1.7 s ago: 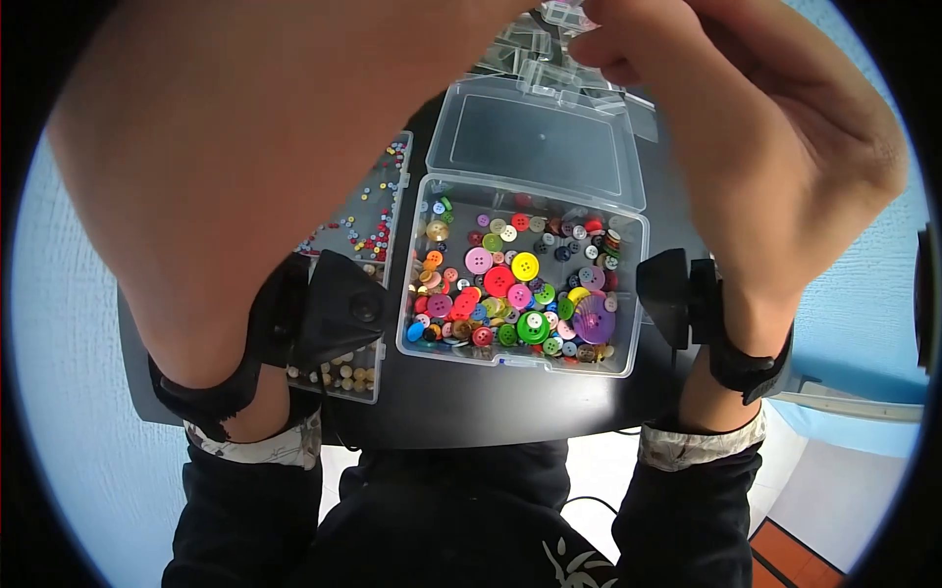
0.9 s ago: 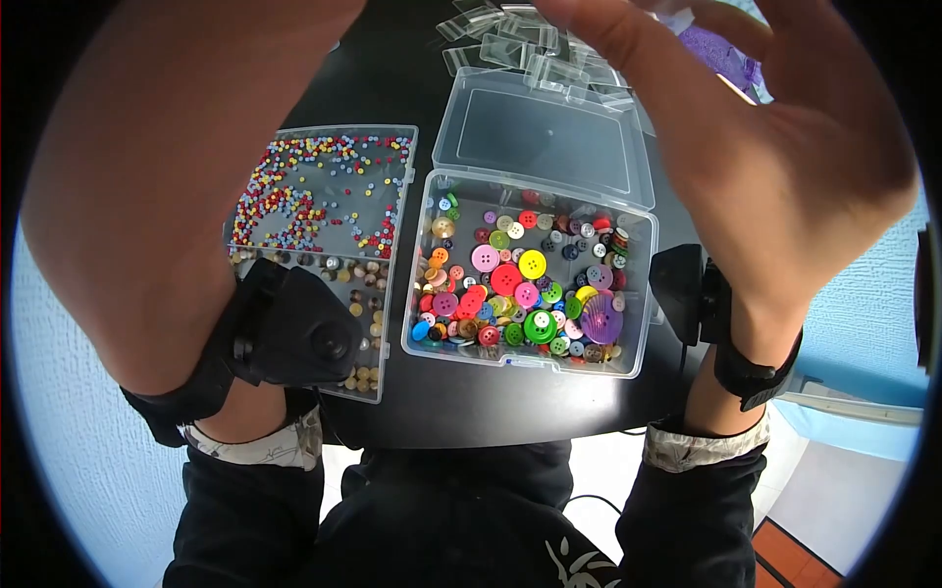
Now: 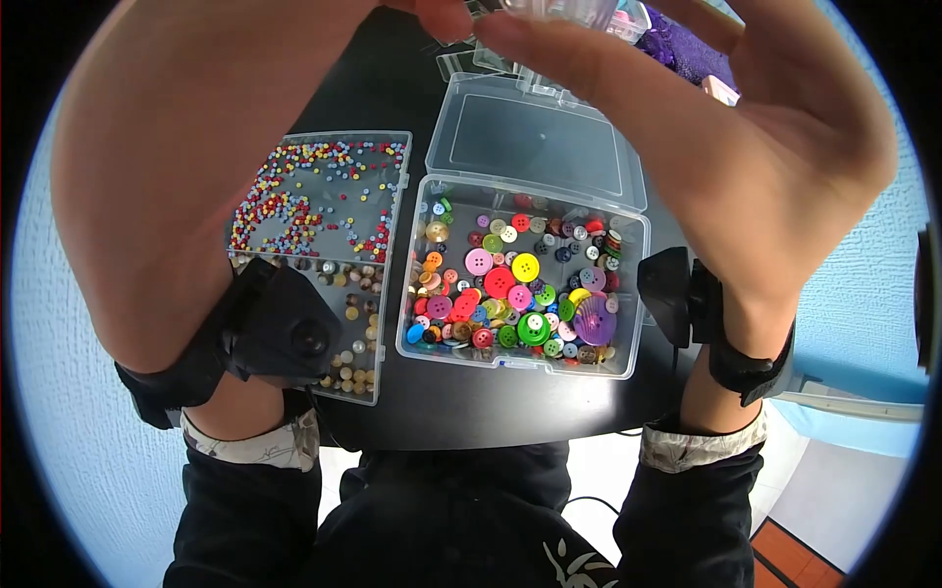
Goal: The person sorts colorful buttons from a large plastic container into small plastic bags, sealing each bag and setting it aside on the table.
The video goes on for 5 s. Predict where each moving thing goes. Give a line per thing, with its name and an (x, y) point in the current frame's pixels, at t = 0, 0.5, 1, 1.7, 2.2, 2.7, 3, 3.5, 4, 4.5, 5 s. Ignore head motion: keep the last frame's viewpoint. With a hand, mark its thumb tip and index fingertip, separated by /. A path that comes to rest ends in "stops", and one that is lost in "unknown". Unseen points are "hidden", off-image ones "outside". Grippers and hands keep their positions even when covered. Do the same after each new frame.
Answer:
small clear zip bag: (556, 12) (542, 24) (581, 6) (688, 119) (631, 188) (615, 198) (614, 202) (597, 217) (583, 256) (561, 255) (553, 252)
handful of mixed buttons: hidden hidden hidden hidden hidden hidden hidden (476, 257) (527, 258) (510, 216) (523, 228)
right hand: (639, 75)/(661, 8) (677, 86)/(699, 17) (664, 66)/outside (664, 159)/(680, 67) (614, 221)/(622, 136) (596, 245)/(600, 159) (594, 246)/(598, 163) (582, 258)/(600, 184) (554, 288)/(560, 220) (545, 288)/(545, 223) (537, 288)/(541, 216)

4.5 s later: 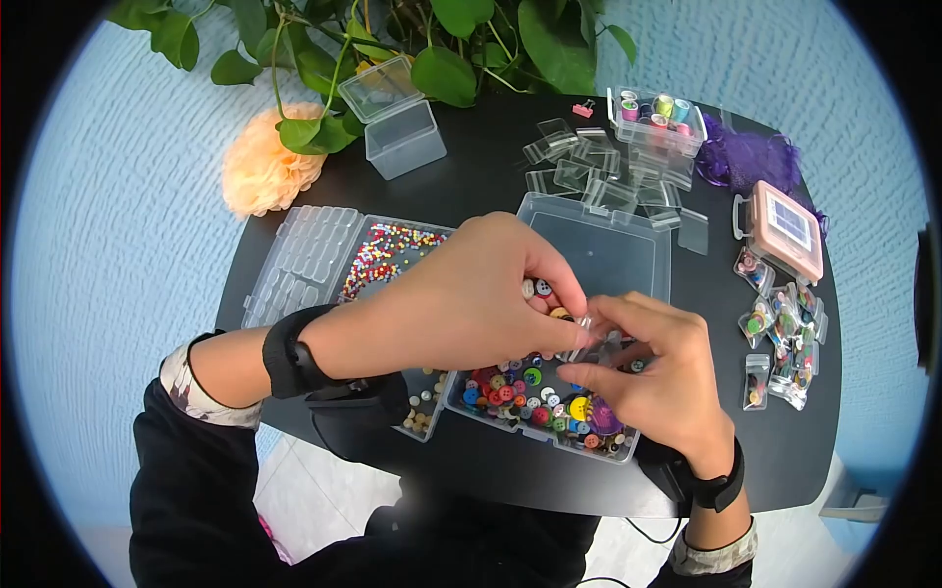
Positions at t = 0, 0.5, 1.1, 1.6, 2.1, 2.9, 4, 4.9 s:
small clear zip bag: (592, 341) (586, 338) (583, 340) (582, 341) (573, 346) (574, 337) (577, 339) (572, 347)
handful of mixed buttons: (548, 301) (557, 312) (558, 310) (566, 318) (569, 326) (574, 338) (584, 340) hidden
left hand: (573, 339)/(562, 320) (559, 335)/(558, 318) (565, 343)/(552, 317) (577, 350)/(559, 337) (571, 349)/(540, 344) (531, 336)/(539, 316) (510, 402)/(525, 397) (541, 347)/(557, 314)
right hand: (574, 369)/(580, 311) (567, 368)/(579, 306) (565, 370)/(575, 306) (567, 370)/(575, 313) (564, 372)/(560, 310) (559, 366)/(570, 310) (572, 368)/(576, 314) (562, 369)/(572, 317)

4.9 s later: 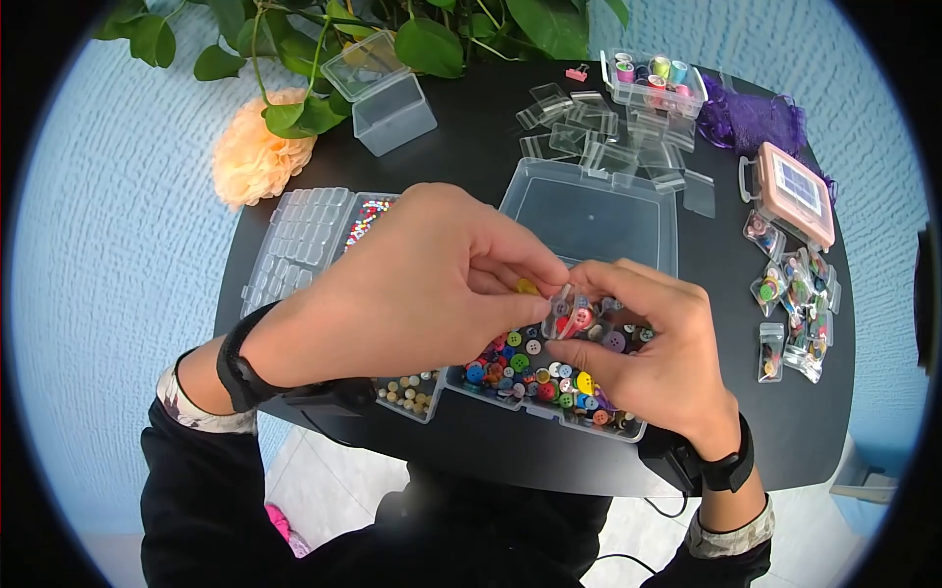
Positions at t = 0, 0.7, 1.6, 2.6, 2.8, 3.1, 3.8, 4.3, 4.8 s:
small clear zip bag: (574, 316) (590, 318) (626, 264) (574, 134) (560, 140) (522, 140) (533, 107) (534, 86) (529, 86)
pinch of red and yellow buttons: (551, 301) (591, 319) (623, 270) (567, 144) (560, 140) (548, 133) (520, 117) (541, 94) (536, 96)
left hand: (540, 317)/(556, 280) (573, 323)/(560, 296) (584, 269)/(601, 230) (522, 160)/(537, 133) (512, 168)/(527, 138) (497, 138)/(514, 118) (459, 111)/(473, 63) (474, 134)/(499, 62) (464, 155)/(470, 108)
right hand: (565, 341)/(573, 283) (573, 346)/(572, 287) (591, 288)/(621, 217) (562, 180)/(543, 77) (536, 193)/(513, 86) (503, 208)/(482, 40) (500, 191)/(518, 44) (524, 140)/(524, 39) (513, 147)/(523, 56)

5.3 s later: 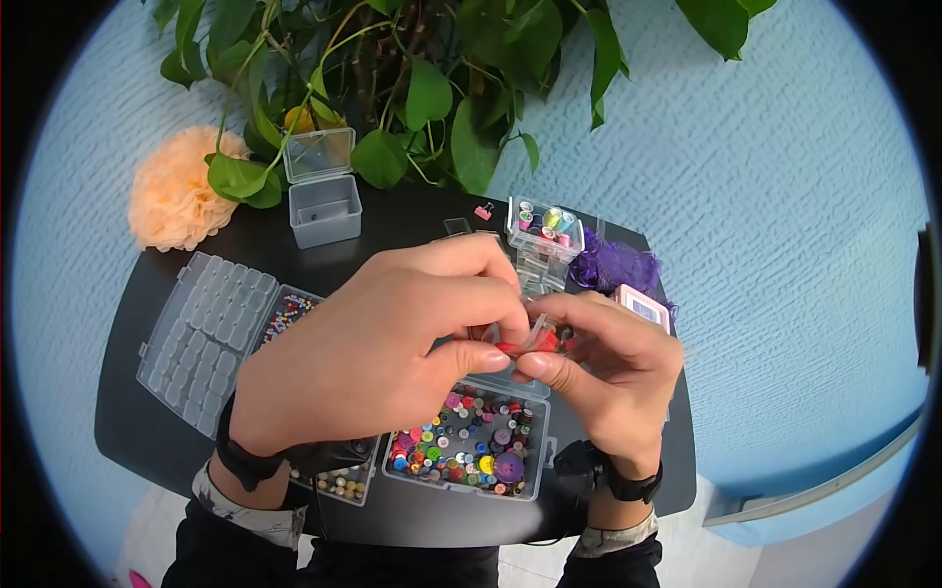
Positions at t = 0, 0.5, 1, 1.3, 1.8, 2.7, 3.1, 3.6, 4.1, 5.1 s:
small clear zip bag: (539, 338) (579, 304) (547, 339) (541, 343) (566, 309) (536, 326) (546, 322) (529, 349) (527, 361) (523, 359)
pinch of red and yellow buttons: (542, 343) (582, 309) (544, 340) (541, 344) (563, 316) hidden hidden hidden hidden hidden
left hand: (495, 369)/(515, 342) (490, 389)/(502, 356) (504, 329)/(524, 309) (490, 351)/(518, 328) (519, 330)/(539, 304) (496, 348)/(507, 332) (502, 342)/(513, 327) (507, 343)/(505, 337) (496, 353)/(489, 348) (499, 346)/(490, 340)
right hand: (520, 358)/(526, 306) (565, 336)/(582, 275) (525, 369)/(535, 303) (508, 364)/(516, 301) (541, 345)/(555, 275) (527, 346)/(533, 312) (538, 343)/(545, 304) (525, 354)/(530, 332) stops

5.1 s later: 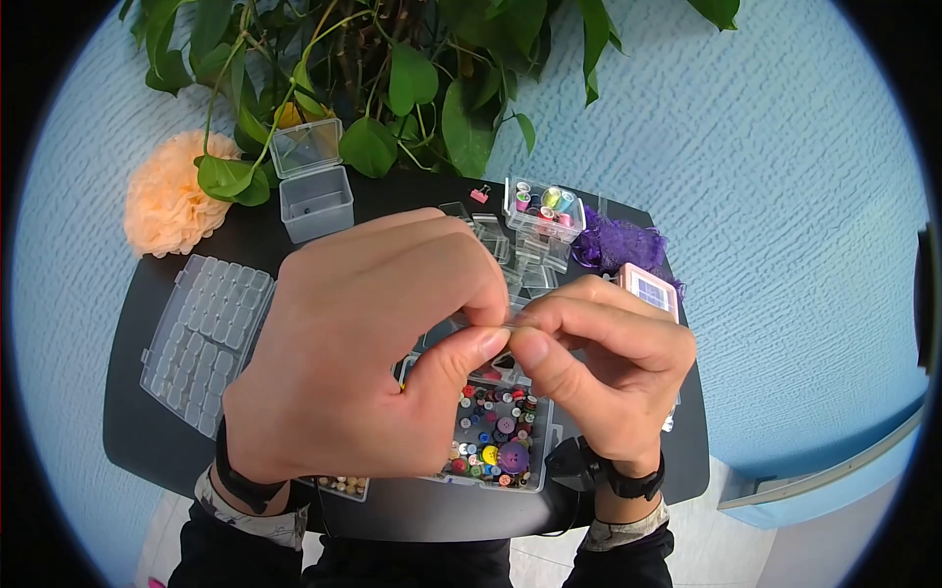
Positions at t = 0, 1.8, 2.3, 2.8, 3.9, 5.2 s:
small clear zip bag: (506, 344) (503, 343) (500, 342) (499, 342) (543, 333) (519, 339)
right hand: (517, 343)/(515, 321) (513, 340)/(511, 321) (510, 341)/(508, 322) (509, 338)/(506, 319) (557, 339)/(565, 306) (525, 366)/(538, 331)

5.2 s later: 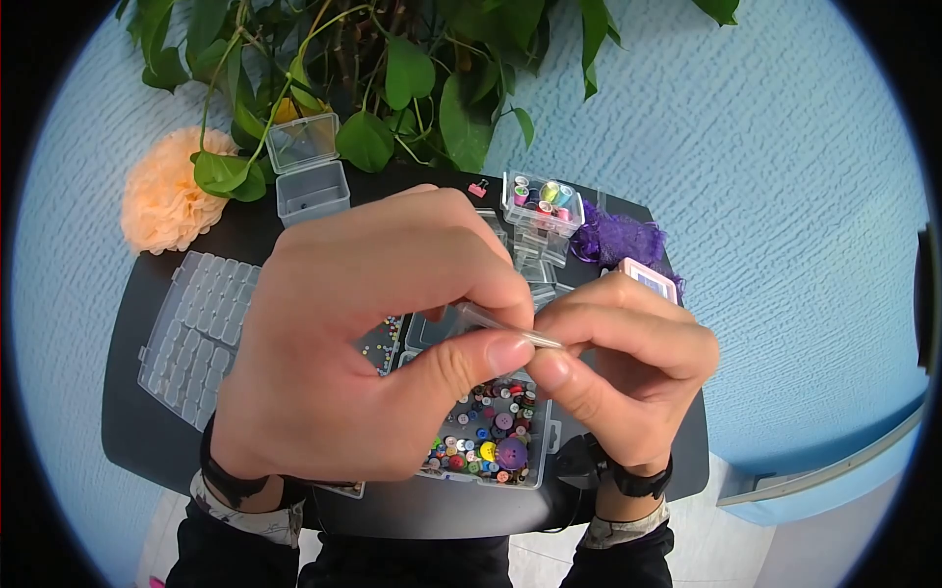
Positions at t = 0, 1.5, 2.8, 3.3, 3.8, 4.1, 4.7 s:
small clear zip bag: (515, 332) (513, 346) (534, 326) (551, 357) (533, 323) (532, 327) (525, 335)
left hand: (525, 369)/(495, 331) (509, 374)/(504, 333) (495, 335)/(489, 311) (523, 372)/(519, 342) (517, 325)/(502, 304) (501, 339)/(502, 312) (491, 339)/(491, 314)
right hand: (522, 361)/(534, 325) (534, 348)/(543, 328) (532, 351)/(556, 313) (534, 368)/(560, 333) (525, 351)/(544, 308) (533, 336)/(547, 311) (515, 356)/(535, 322)

